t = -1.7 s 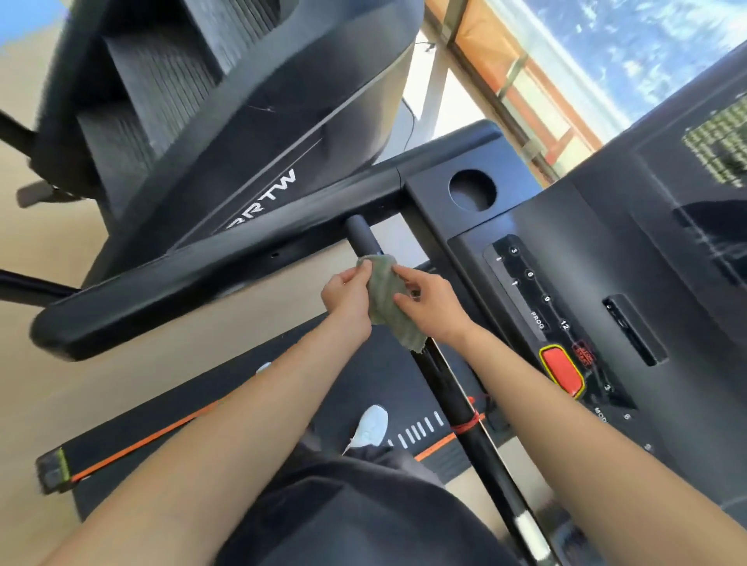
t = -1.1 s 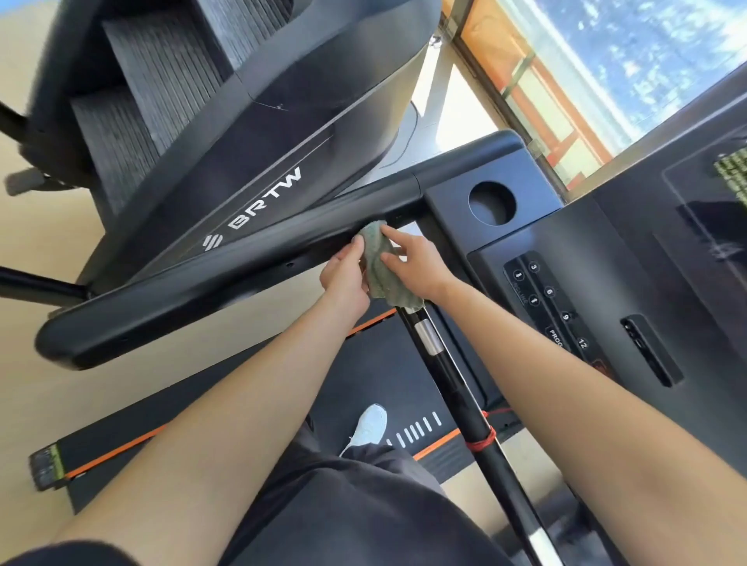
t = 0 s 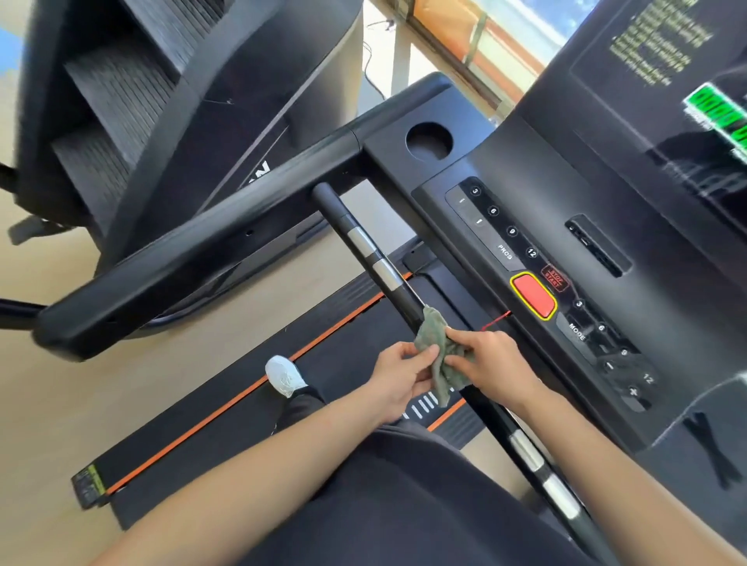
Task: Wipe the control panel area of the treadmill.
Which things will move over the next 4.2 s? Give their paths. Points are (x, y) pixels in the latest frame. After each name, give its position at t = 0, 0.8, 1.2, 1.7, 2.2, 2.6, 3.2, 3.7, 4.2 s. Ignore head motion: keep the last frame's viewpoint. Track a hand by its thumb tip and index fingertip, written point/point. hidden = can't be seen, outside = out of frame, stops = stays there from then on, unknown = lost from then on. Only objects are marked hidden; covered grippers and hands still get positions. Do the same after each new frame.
green cleaning cloth: (441, 354) (358, 249) (328, 183) (372, 111) (393, 106) (442, 85) (424, 131) (380, 143) (398, 93)
left hand: (436, 352)/(429, 354) (354, 222)/(341, 215) (322, 161)/(325, 138) (366, 108)/(370, 78) (379, 122)/(385, 100) (432, 99)/(445, 78) (399, 146)/(409, 139) (348, 155)/(360, 136) (325, 161)/(323, 132)
right hand: (449, 359)/(438, 334) (380, 274)/(376, 247) (345, 209)/(344, 203) (397, 133)/(398, 116) (392, 123)/(406, 105) (438, 111)/(463, 93) (417, 173)/(439, 154) (372, 179)/(390, 152) (377, 117)/(389, 93)

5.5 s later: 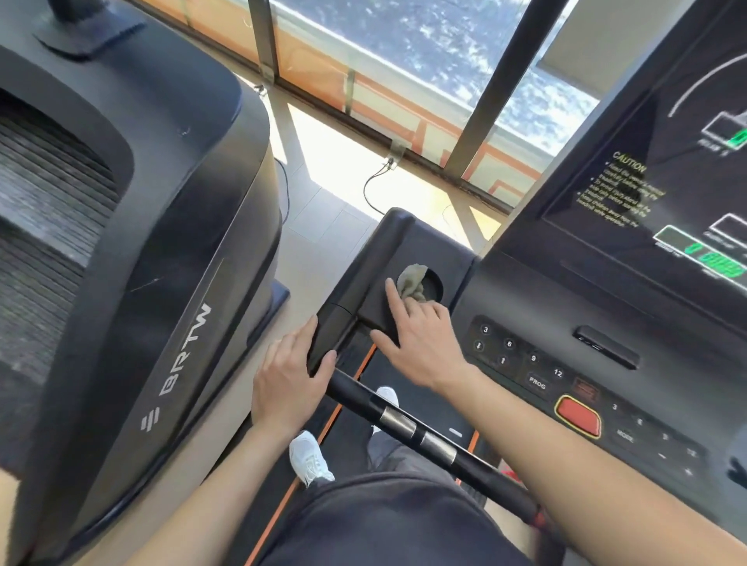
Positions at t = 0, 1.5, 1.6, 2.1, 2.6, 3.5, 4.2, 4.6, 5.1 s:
green cleaning cloth: (412, 282) (330, 292) (338, 297) (335, 323) (272, 422) outside outside outside outside
left hand: (329, 355)/(311, 319) (306, 334)/(300, 309) (310, 314)/(313, 293) (325, 326)/(319, 306) (277, 435)/(248, 420) outside outside outside outside
right hand: (376, 327)/(393, 279) (361, 304)/(339, 264) (367, 297)/(352, 276) (353, 344)/(345, 316) (305, 427)/(274, 403) outside outside outside outside

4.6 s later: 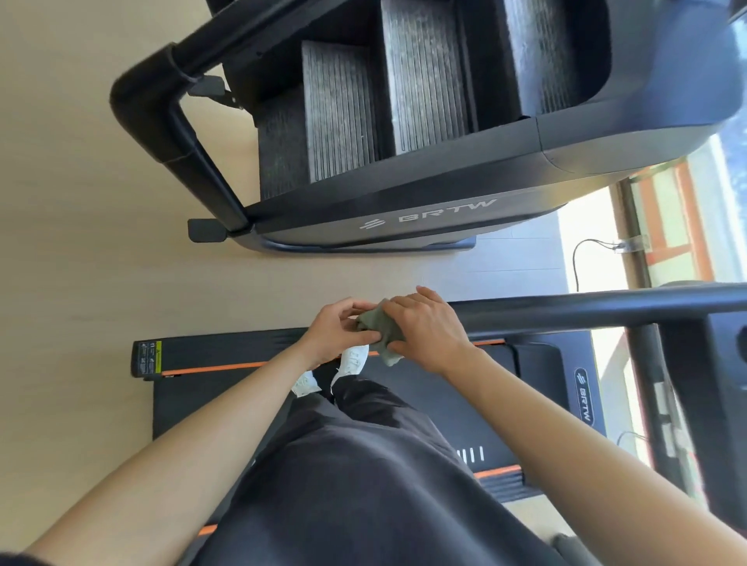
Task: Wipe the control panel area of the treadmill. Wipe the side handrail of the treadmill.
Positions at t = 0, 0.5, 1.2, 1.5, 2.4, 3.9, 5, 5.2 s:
green cleaning cloth: (382, 330) (412, 322) (550, 313) (597, 310) (701, 293) (621, 303) (439, 312) (423, 311)
left hand: (377, 340)/(374, 312) (406, 329)/(406, 304) (548, 324)/(546, 294) (595, 323)/(594, 293) (692, 293)/(682, 275) (613, 297)/(590, 290) (426, 312)/(419, 303) (417, 308)/(408, 302)
right hand: (392, 344)/(389, 313) (422, 349)/(429, 303) (561, 333)/(565, 296) (603, 331)/(607, 293) (724, 290)/(714, 282) (622, 294)/(601, 293) (443, 314)/(430, 302) (428, 315)/(416, 302)

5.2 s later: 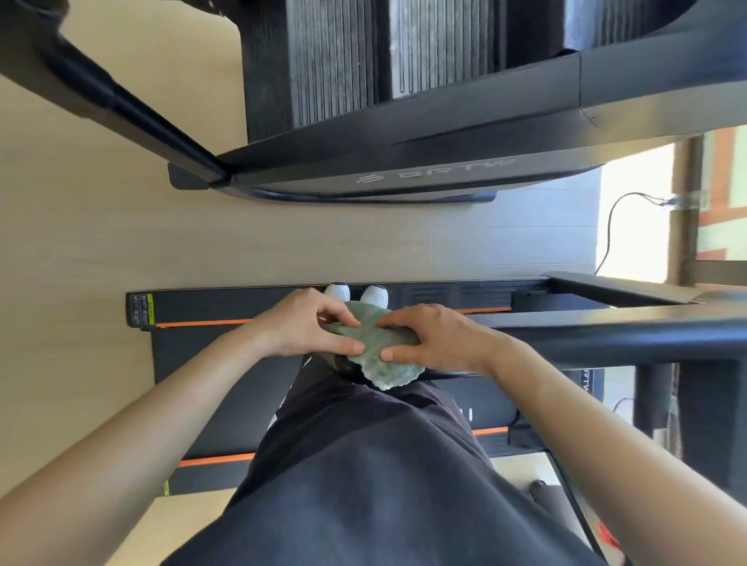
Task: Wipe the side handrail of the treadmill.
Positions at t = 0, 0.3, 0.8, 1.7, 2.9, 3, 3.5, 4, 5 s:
green cleaning cloth: (377, 344) (380, 344) (479, 342) (657, 336) (645, 356) (642, 354) (537, 361) (423, 371) (428, 390)
left hand: (362, 351)/(361, 329) (368, 350)/(365, 328) (475, 351)/(466, 330) (642, 359)/(660, 326) (646, 365)/(689, 354) (636, 366)/(682, 352) (527, 369)/(572, 345) (416, 379)/(455, 349) (420, 392)/(451, 378)
right hand: (380, 354)/(376, 323) (382, 354)/(378, 320) (482, 346)/(477, 319) (663, 359)/(681, 338) (622, 364)/(638, 351) (620, 364)/(635, 353) (524, 373)/(539, 362) (411, 386)/(431, 366) (446, 396)/(451, 376)

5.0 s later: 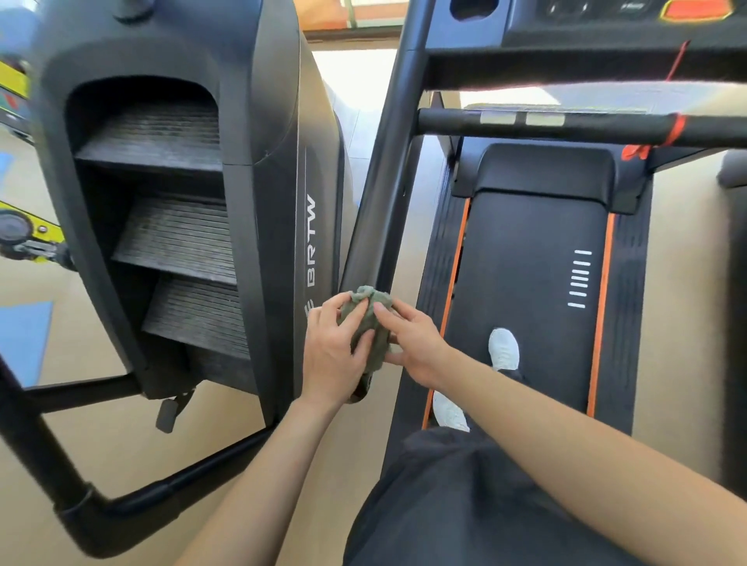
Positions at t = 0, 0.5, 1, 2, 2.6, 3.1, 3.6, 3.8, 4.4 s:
green cleaning cloth: (370, 321) (418, 344) (386, 341) (413, 228) (424, 170) (410, 228) (415, 212) (424, 168) (469, 94)
left hand: (368, 328)/(363, 301) (366, 313)/(355, 278) (364, 314)/(351, 280) (369, 319)/(351, 284) (411, 178)/(390, 125) (409, 170)/(390, 121) stops
right hand: (374, 309)/(370, 299) (423, 332)/(414, 328) (404, 314)/(374, 328) (421, 194)/(403, 214) (427, 149)/(410, 164) (418, 208)/(401, 221) (420, 202)/(407, 204) (429, 164)/(415, 165) (463, 123)/(455, 121)

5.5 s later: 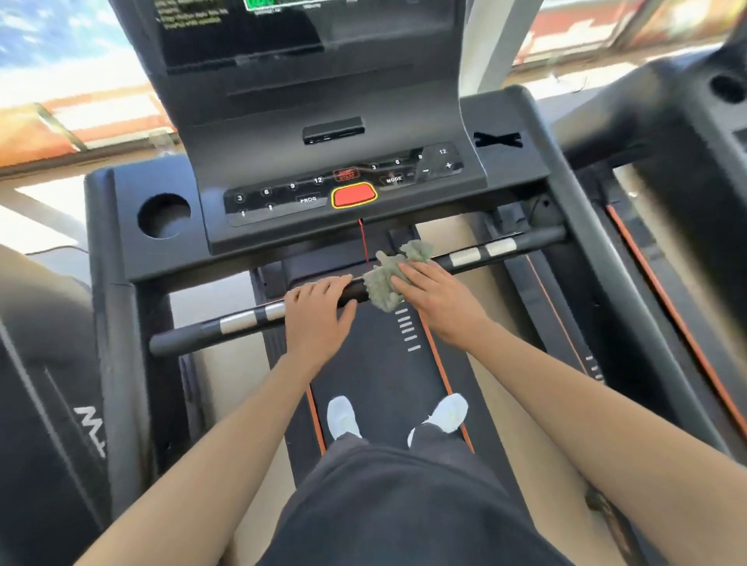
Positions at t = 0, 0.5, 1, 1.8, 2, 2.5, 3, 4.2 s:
green cleaning cloth: (392, 275) (494, 241) (593, 282) (566, 325) (577, 358) (625, 441) (716, 561) outside
left hand: (350, 303)/(346, 282) (401, 286)/(396, 267) (601, 267)/(587, 263) (558, 311)/(567, 315) (574, 342)/(578, 349) (624, 422)/(626, 431) (718, 541)/(722, 551) outside
right hand: (415, 295)/(399, 279) (508, 260)/(498, 248) (612, 264)/(611, 261) (656, 395)/(691, 364) (674, 423)/(705, 408) (705, 469)/(722, 447) outside outside

